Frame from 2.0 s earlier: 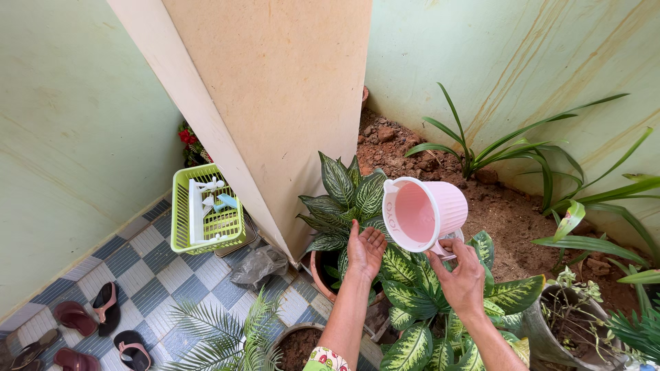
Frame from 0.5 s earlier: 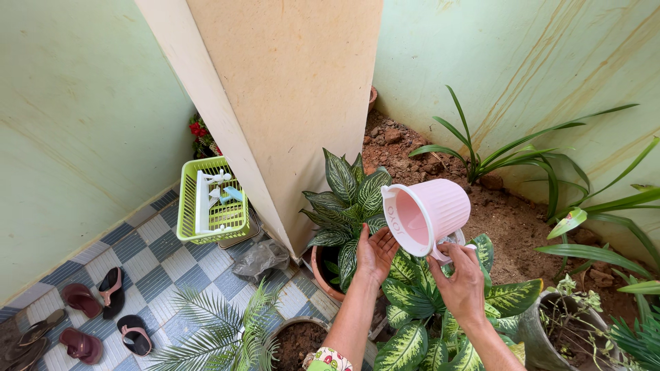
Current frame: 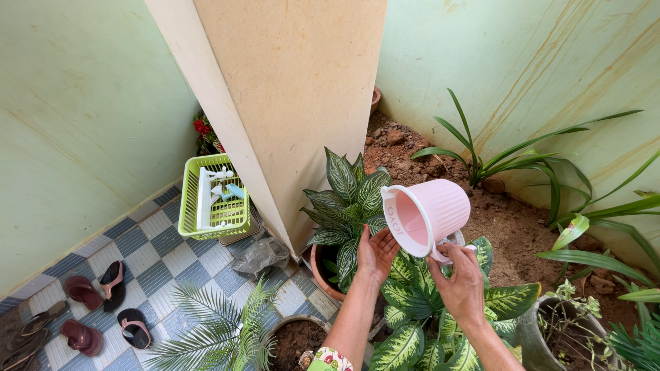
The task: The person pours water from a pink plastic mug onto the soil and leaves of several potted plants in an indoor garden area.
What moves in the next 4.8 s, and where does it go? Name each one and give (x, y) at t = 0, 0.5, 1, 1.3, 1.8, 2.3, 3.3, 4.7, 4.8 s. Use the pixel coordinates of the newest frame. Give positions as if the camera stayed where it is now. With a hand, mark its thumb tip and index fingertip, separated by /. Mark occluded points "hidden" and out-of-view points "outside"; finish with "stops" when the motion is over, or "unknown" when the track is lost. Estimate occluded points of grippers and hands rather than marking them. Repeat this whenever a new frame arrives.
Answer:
left hand: (364, 226)/(390, 229) (365, 225)/(391, 230) (358, 226)/(375, 235) (358, 229)/(372, 242) (361, 229)/(378, 234) (362, 226)/(386, 232) stops

